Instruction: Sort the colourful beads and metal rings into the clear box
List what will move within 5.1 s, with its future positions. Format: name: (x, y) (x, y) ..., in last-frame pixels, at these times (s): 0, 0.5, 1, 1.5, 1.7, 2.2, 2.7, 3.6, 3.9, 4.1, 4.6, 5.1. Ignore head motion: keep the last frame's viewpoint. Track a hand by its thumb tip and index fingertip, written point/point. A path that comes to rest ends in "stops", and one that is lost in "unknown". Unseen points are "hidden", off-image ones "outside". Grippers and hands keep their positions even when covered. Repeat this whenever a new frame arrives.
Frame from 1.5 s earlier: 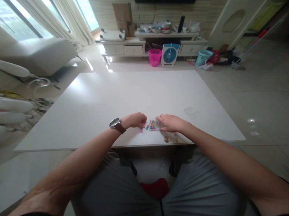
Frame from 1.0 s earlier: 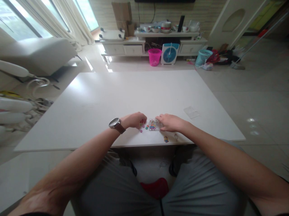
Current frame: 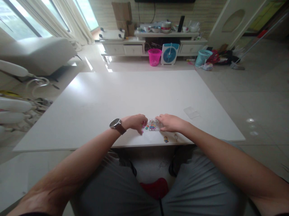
purple bead: (141, 132) (143, 128) (147, 127) hidden hidden hidden hidden hidden hidden hidden hidden hidden
light pink bead: hidden hidden hidden (143, 126) (143, 126) hidden hidden (150, 120) (150, 118) (151, 117) stops
left hand: (142, 134)/(144, 127) (142, 128)/(144, 127) (144, 128)/(144, 127) (140, 122)/(141, 123) (137, 124)/(140, 123) (143, 126)/(143, 125) (141, 125)/(141, 126) (150, 122)/(149, 120) (153, 122)/(151, 116) (153, 120)/(151, 114) (153, 118)/(152, 112) (153, 118)/(152, 111)
right hand: (160, 130)/(157, 121) (161, 129)/(157, 121) (160, 130)/(156, 122) (160, 131)/(156, 122) (160, 131)/(157, 122) (159, 131)/(155, 123) (156, 131)/(152, 120) (152, 123)/(152, 121) (152, 121)/(151, 122) (154, 120)/(152, 121) (154, 118)/(153, 119) (154, 118)/(151, 118)

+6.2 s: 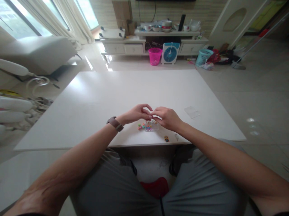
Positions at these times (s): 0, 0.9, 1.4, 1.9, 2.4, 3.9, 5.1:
light pink bead: (152, 116) (154, 115) (156, 113) (155, 113) (153, 112) (153, 113) (154, 125)
left hand: (152, 118)/(152, 112) (151, 118)/(151, 111) (152, 117)/(151, 110) (152, 117)/(151, 110) (152, 114)/(151, 111) (154, 114)/(153, 118) (142, 118)/(144, 119)
right hand: (153, 118)/(152, 118) (155, 115)/(157, 118) (155, 113)/(157, 115) (155, 113)/(156, 114) (155, 113)/(155, 113) (153, 115)/(152, 115) (155, 127)/(154, 127)

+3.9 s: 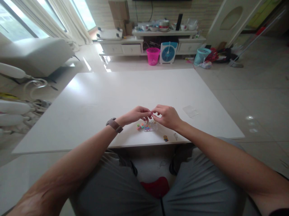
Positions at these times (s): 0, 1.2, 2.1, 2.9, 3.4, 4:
light pink bead: (152, 113) (153, 125) hidden hidden hidden hidden
left hand: (152, 114)/(152, 118) (141, 119)/(143, 119) (141, 120)/(142, 121) (141, 124)/(140, 125) (139, 126)/(140, 125) (137, 123)/(140, 124)
right hand: (152, 115)/(151, 115) (154, 127)/(153, 127) (159, 127)/(154, 127) (158, 129)/(154, 122) stops

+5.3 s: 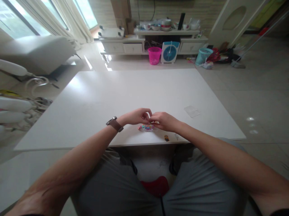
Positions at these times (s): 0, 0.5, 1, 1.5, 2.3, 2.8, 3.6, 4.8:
orange bead: hidden (139, 128) (139, 128) (139, 128) (139, 128) (139, 127) (139, 126) (146, 125)
left hand: (150, 125)/(151, 119) (145, 120)/(148, 119) (144, 119)/(148, 119) (144, 120)/(147, 120) (144, 120)/(146, 120) (140, 128)/(140, 125) (135, 127)/(140, 126) (146, 127)/(145, 127)
right hand: (152, 125)/(150, 125) (157, 127)/(154, 129) (155, 127)/(154, 129) (159, 126)/(157, 129) (160, 129)/(157, 131) (158, 127)/(158, 130) (158, 127)/(158, 129) (152, 127)/(154, 127)

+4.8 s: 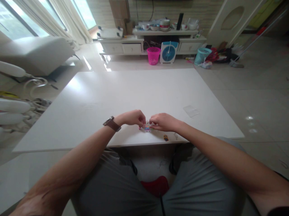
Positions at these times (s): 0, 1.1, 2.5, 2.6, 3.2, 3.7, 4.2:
left hand: (145, 127)/(144, 127) (148, 128)/(148, 125) (148, 125)/(147, 125) (148, 124)/(148, 124) (145, 122)/(145, 123) (138, 129)/(140, 128) (140, 126)/(141, 126)

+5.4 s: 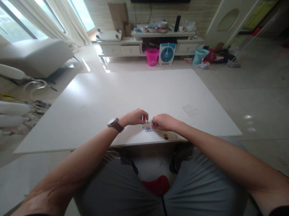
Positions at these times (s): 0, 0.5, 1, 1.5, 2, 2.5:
teal bead: (143, 127) (143, 127) (143, 127) (143, 126) (149, 123) (150, 120)
left hand: (144, 122)/(147, 122) (142, 120)/(143, 122) (141, 127)/(141, 125) (141, 125)/(141, 125) (148, 123)/(145, 124) (148, 121)/(149, 122)
right hand: (154, 126)/(155, 127) (156, 123)/(156, 124) (160, 128)/(158, 129) (160, 127)/(157, 129) (153, 125)/(150, 124) (156, 124)/(153, 125)

